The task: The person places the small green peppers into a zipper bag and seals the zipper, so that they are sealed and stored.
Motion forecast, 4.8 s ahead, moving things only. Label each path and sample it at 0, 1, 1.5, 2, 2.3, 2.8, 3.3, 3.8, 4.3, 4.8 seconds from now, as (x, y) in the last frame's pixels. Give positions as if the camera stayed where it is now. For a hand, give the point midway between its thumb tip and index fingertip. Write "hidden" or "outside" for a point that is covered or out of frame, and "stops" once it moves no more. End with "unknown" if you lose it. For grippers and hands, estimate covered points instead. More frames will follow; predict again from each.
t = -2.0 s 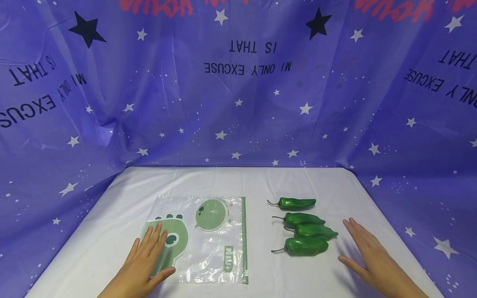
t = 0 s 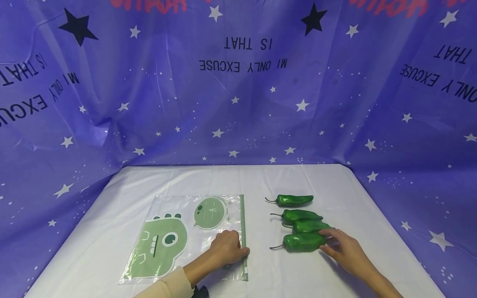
clear zipper bag with green dinosaur print: (191, 238) (190, 238) (191, 238) (191, 238) (192, 238) (191, 237) (193, 234) (193, 233) (199, 232) (201, 230)
small green pepper: (304, 242) (297, 241) (296, 236) (295, 228) (287, 218) (275, 212) (273, 216) (266, 210) (259, 203) (254, 201)
left hand: (242, 255) (235, 256) (236, 256) (235, 256) (237, 253) (236, 248) (235, 228) (239, 227) stops
right hand: (320, 242) (315, 245) (316, 235) (317, 228) (306, 219) (290, 213) (287, 217) (279, 210) (271, 202) (268, 200)

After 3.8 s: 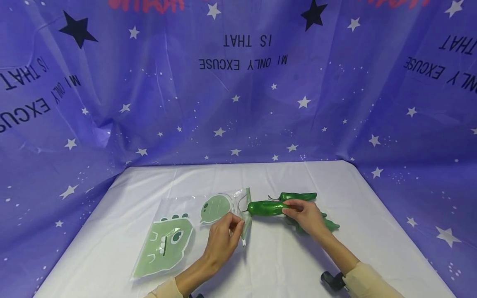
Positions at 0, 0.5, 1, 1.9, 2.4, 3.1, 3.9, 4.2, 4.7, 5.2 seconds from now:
clear zipper bag with green dinosaur print: (196, 232) (201, 231) (203, 229) (206, 225) (206, 225) (206, 229) (203, 231) (202, 223) stops
small green pepper: (269, 209) (261, 201) (256, 199) (245, 194) (241, 195) (238, 195) (235, 197) (236, 195) (232, 194) (231, 196)
left hand: (242, 225) (243, 223) (244, 222) (247, 225) (249, 227) (251, 231) (248, 231) (242, 226) stops
right hand: (282, 208) (274, 201) (270, 198) (260, 192) (254, 193) (251, 192) (249, 195) (251, 195) (245, 195) (246, 196)

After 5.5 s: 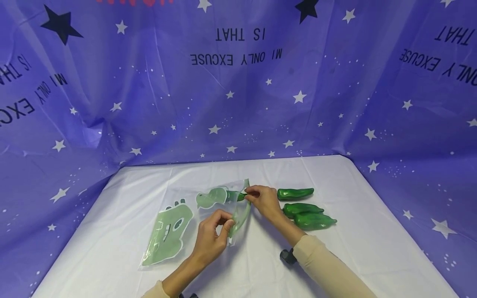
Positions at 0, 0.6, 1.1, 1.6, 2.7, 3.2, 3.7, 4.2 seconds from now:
small green pepper: (294, 194) (294, 194) (294, 194) (294, 194) (297, 188) (273, 197) (258, 200) (248, 203)
right hand: (244, 194) (255, 197) (306, 193) (314, 189) (318, 189) (294, 195) (274, 199) (265, 203)

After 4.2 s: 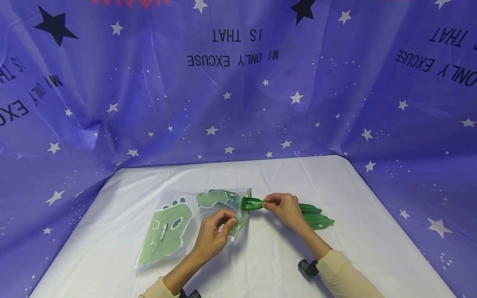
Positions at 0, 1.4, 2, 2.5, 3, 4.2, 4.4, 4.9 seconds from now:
small green pepper: (245, 204) (232, 205) (227, 204) stops
right hand: (262, 204) (249, 201) (245, 203) (245, 203) (247, 203) (318, 205) (321, 209) (316, 210)

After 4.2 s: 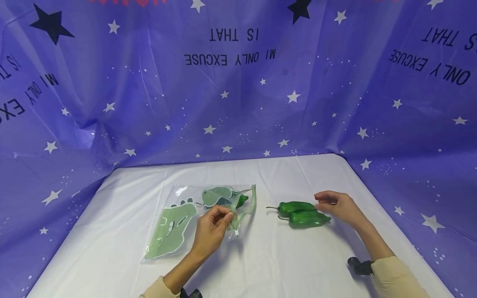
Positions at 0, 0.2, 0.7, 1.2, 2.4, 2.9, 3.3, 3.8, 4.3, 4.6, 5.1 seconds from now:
small green pepper: (297, 207) (297, 207) (294, 208) (295, 208) (292, 197) (273, 200) (259, 203) (252, 202) (245, 199) (243, 199) (237, 199)
right hand: (315, 203) (317, 206) (313, 208) (312, 206) (311, 196) (291, 198) (276, 200) (268, 199) (260, 196) (258, 195) (252, 195)

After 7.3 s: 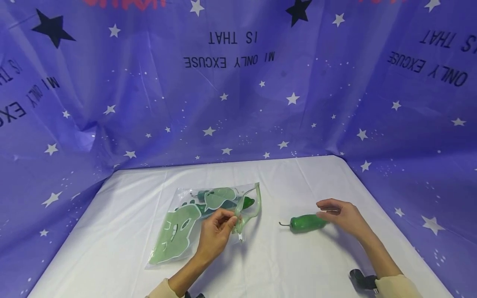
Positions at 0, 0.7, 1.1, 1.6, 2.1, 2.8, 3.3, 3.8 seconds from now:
small green pepper: (309, 223) (309, 223) (308, 223) (305, 222) (303, 222) (277, 203) (266, 202) (260, 202)
right hand: (316, 210) (329, 224) (330, 223) (325, 223) (325, 216) (299, 203) (286, 204) (280, 203)

